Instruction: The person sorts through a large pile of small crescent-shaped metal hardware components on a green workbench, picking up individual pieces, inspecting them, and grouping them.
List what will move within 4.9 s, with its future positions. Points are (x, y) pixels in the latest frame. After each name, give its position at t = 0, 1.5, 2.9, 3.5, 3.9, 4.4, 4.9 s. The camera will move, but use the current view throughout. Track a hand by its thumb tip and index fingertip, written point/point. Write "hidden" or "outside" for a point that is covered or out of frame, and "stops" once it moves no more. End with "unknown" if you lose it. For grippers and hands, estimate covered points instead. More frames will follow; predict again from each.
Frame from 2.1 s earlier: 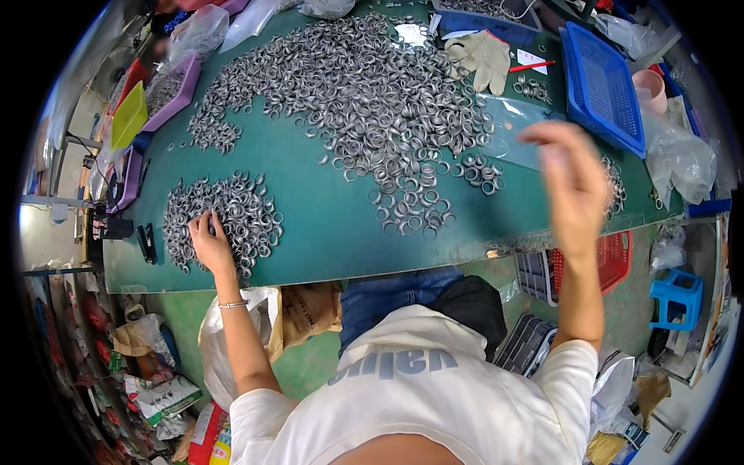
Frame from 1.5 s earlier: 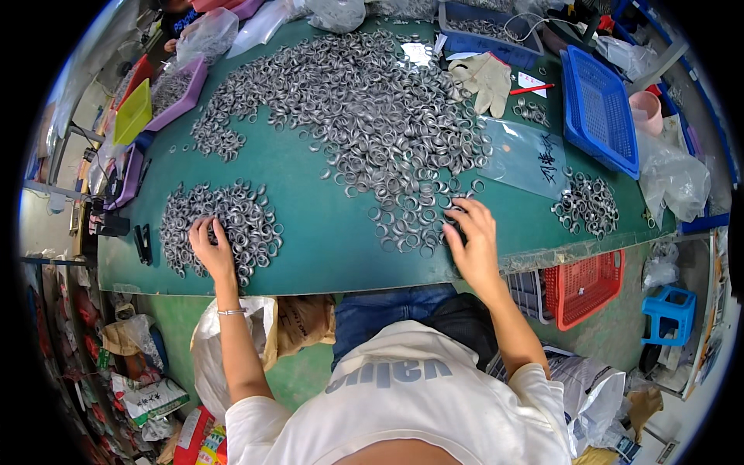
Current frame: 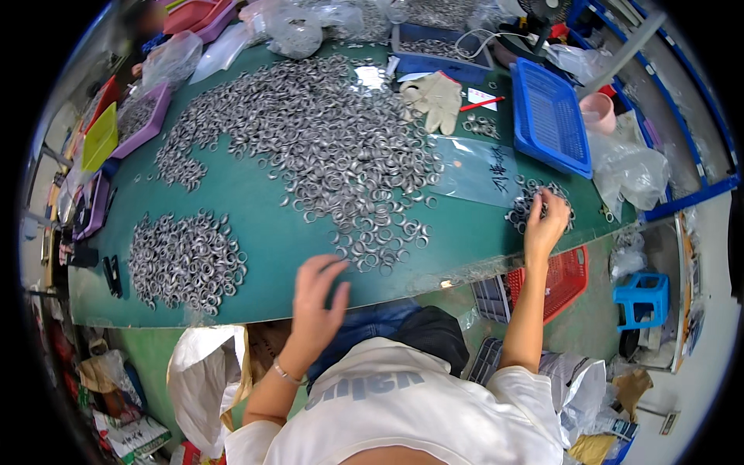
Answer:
left hand: (342, 285)/(343, 266) (385, 273)/(401, 269) (375, 278)/(388, 266) (380, 278)/(390, 267) (402, 286)/(399, 264) (378, 274)/(387, 276) (403, 288)/(398, 269)
right hand: (535, 198)/(538, 193) (410, 268)/(413, 261) (424, 243)/(421, 239) (419, 235)/(418, 227) (400, 268)/(399, 283) (429, 227)/(434, 221) (401, 275)/(399, 287)

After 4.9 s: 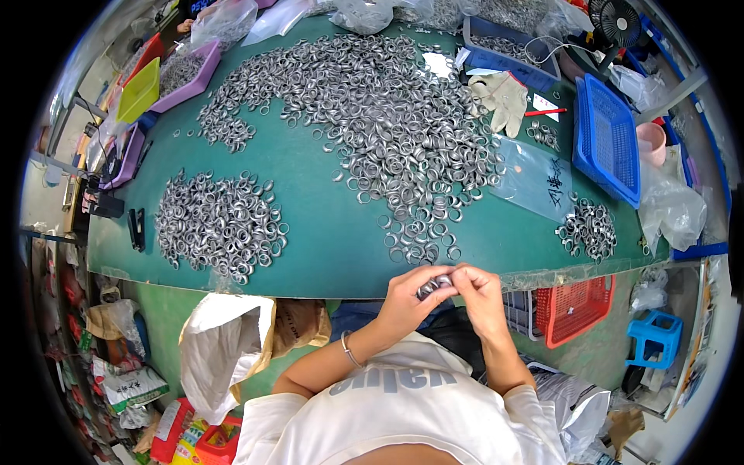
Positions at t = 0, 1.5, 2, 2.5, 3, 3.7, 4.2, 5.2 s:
handful of silver metal rings: (428, 288) (411, 281) (405, 289) (401, 295) (403, 288) (404, 298) (413, 280) (395, 264)
left hand: (450, 287)/(449, 267) (433, 280)/(433, 273) (415, 271)/(423, 262) (414, 270)/(425, 268) (411, 276)/(417, 264) (413, 271)/(425, 266) (419, 252)/(426, 259) (393, 241)/(409, 244)
right hand: (451, 273)/(446, 285) (440, 276)/(434, 275) (452, 256)/(450, 256) (441, 256)/(442, 250) (445, 257)/(449, 245) (445, 254)/(451, 249) (435, 265)/(428, 262) (439, 245)/(428, 240)

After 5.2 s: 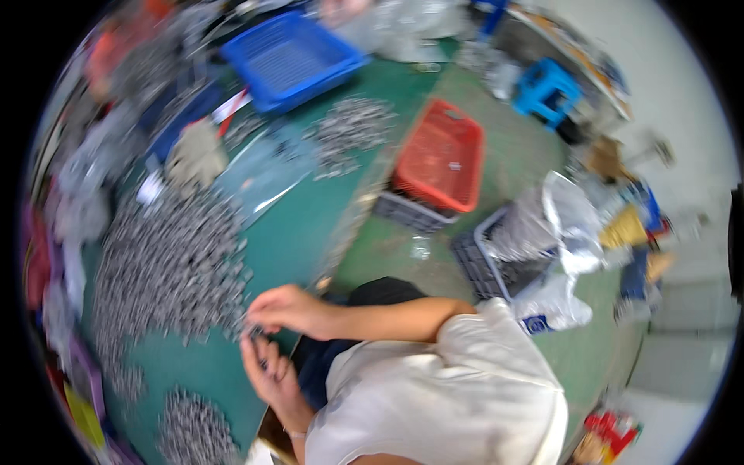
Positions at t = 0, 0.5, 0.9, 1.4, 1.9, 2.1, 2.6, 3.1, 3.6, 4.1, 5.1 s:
handful of silver metal rings: (260, 352) (280, 355) (281, 368) (272, 362) (278, 369) (273, 375) (272, 363) (275, 366) (277, 369) (271, 366) (273, 389)
silver metal ring: hidden hidden hidden hidden hidden hidden hidden hidden (271, 343) (272, 343) (274, 360)
silver metal ring: hidden hidden (258, 297) (275, 330) hidden hidden hidden hidden hidden hidden hidden
silver metal ring: hidden hidden hidden hidden (280, 325) (279, 316) (277, 344) hidden hidden hidden hidden
left hand: (242, 343)/(250, 332) (279, 338)/(282, 329) (265, 353)/(275, 345) (270, 345)/(268, 331) (261, 355)/(270, 344) (255, 363)/(261, 348) (270, 348)/(268, 336) (261, 353)/(268, 336) (258, 357)/(263, 338) (269, 355)/(266, 336) (283, 372)/(270, 364)
right hand: (254, 317)/(250, 319) (283, 334)/(274, 331) (269, 301)/(257, 291) (282, 334)/(280, 334) (290, 331)/(274, 317) (280, 316)/(276, 307) (279, 337)/(276, 339) (281, 341)/(279, 341) (275, 338)/(277, 345) (274, 340)/(278, 347) (282, 365)/(288, 368)

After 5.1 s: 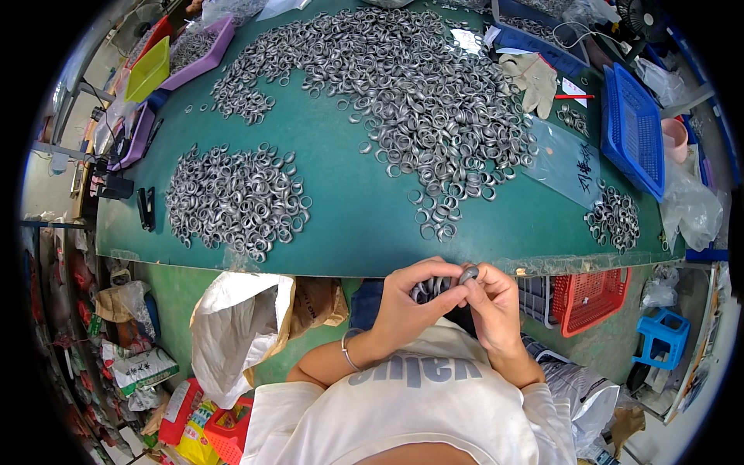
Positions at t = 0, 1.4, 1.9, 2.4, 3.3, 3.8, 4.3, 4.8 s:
handful of silver metal rings: (431, 288) (425, 296) (425, 296) (424, 297) (426, 304) (431, 322) (433, 320) (439, 306)
silver metal ring: (468, 276) (466, 292) (468, 295) (468, 298) (470, 293) (473, 289) (473, 290) (461, 278)
left hand: (461, 291)/(465, 274) (454, 303)/(456, 305) (455, 301)/(457, 303) (454, 306)/(459, 299) (459, 307)/(459, 298) (455, 290)/(466, 311) (454, 289)/(468, 304) (451, 275)/(474, 266)
right hand: (465, 286)/(464, 293) (478, 290)/(460, 282) (475, 297)/(464, 284) (471, 299)/(463, 286) (469, 297)/(463, 279) (480, 291)/(471, 281) (476, 295)/(472, 282) (462, 293)/(465, 282)

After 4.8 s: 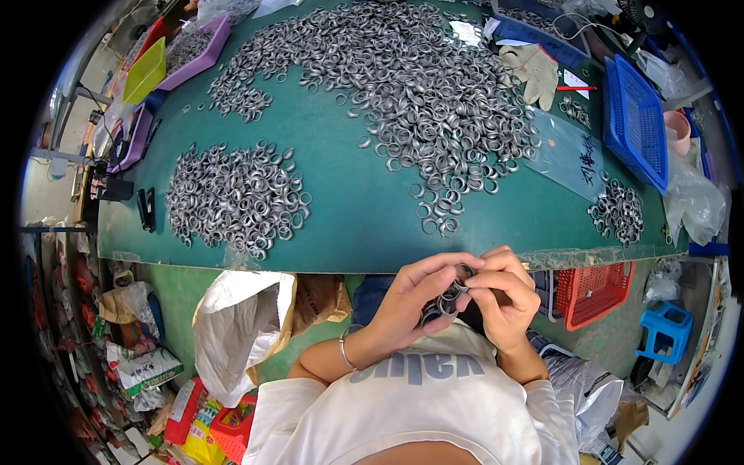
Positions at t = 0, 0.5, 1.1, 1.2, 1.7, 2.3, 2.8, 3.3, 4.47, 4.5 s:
handful of silver metal rings: (442, 302) (416, 279) (266, 205) hidden hidden hidden hidden hidden hidden hidden
left hand: (454, 271)/(478, 261) (415, 250)/(432, 258) (274, 191)/(271, 185) (259, 185)/(256, 176) (271, 182)/(261, 172) (436, 265)/(441, 238) (415, 246)/(430, 238) (410, 236)/(427, 252) (437, 237)/(452, 235) (438, 237)/(453, 237)
right hand: (465, 288)/(468, 278) (476, 238)/(480, 225) (453, 234)/(459, 216) (456, 231)/(461, 214) (461, 226)/(463, 212) (445, 256)/(445, 252) (457, 208)/(460, 205) (460, 201)/(462, 195) (486, 185)/(487, 182) (486, 184)/(487, 181)

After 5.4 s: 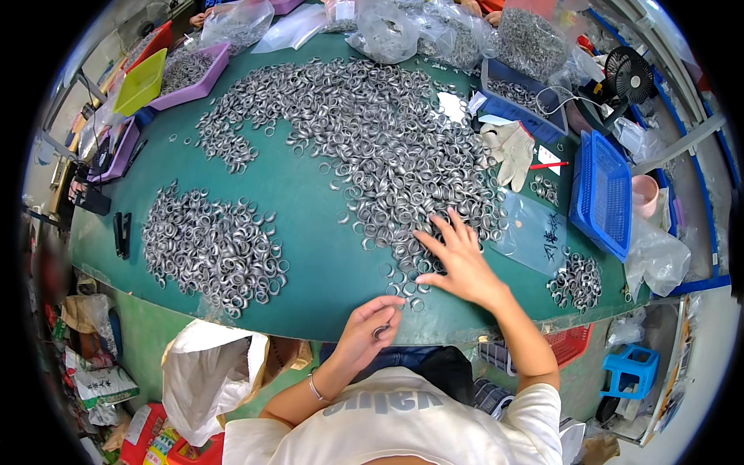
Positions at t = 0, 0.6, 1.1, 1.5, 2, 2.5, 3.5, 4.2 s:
handful of silver metal rings: (380, 331) (386, 328) (391, 325) (395, 322) (387, 319) (399, 329) (404, 323) (403, 333)
left hand: (391, 307)/(402, 301) (394, 317)/(404, 318) (401, 318)/(412, 318) (402, 308)/(413, 299) (390, 303)/(406, 300) (406, 309)/(420, 303) (421, 318)/(426, 306) (402, 300)/(422, 312)
right hand: (422, 275)/(423, 234) (445, 272)/(445, 265) (439, 273)/(445, 263) (445, 284)/(443, 281) (445, 280)/(451, 265) (446, 293)/(449, 288) (425, 316)/(424, 314) (418, 329)/(417, 325)

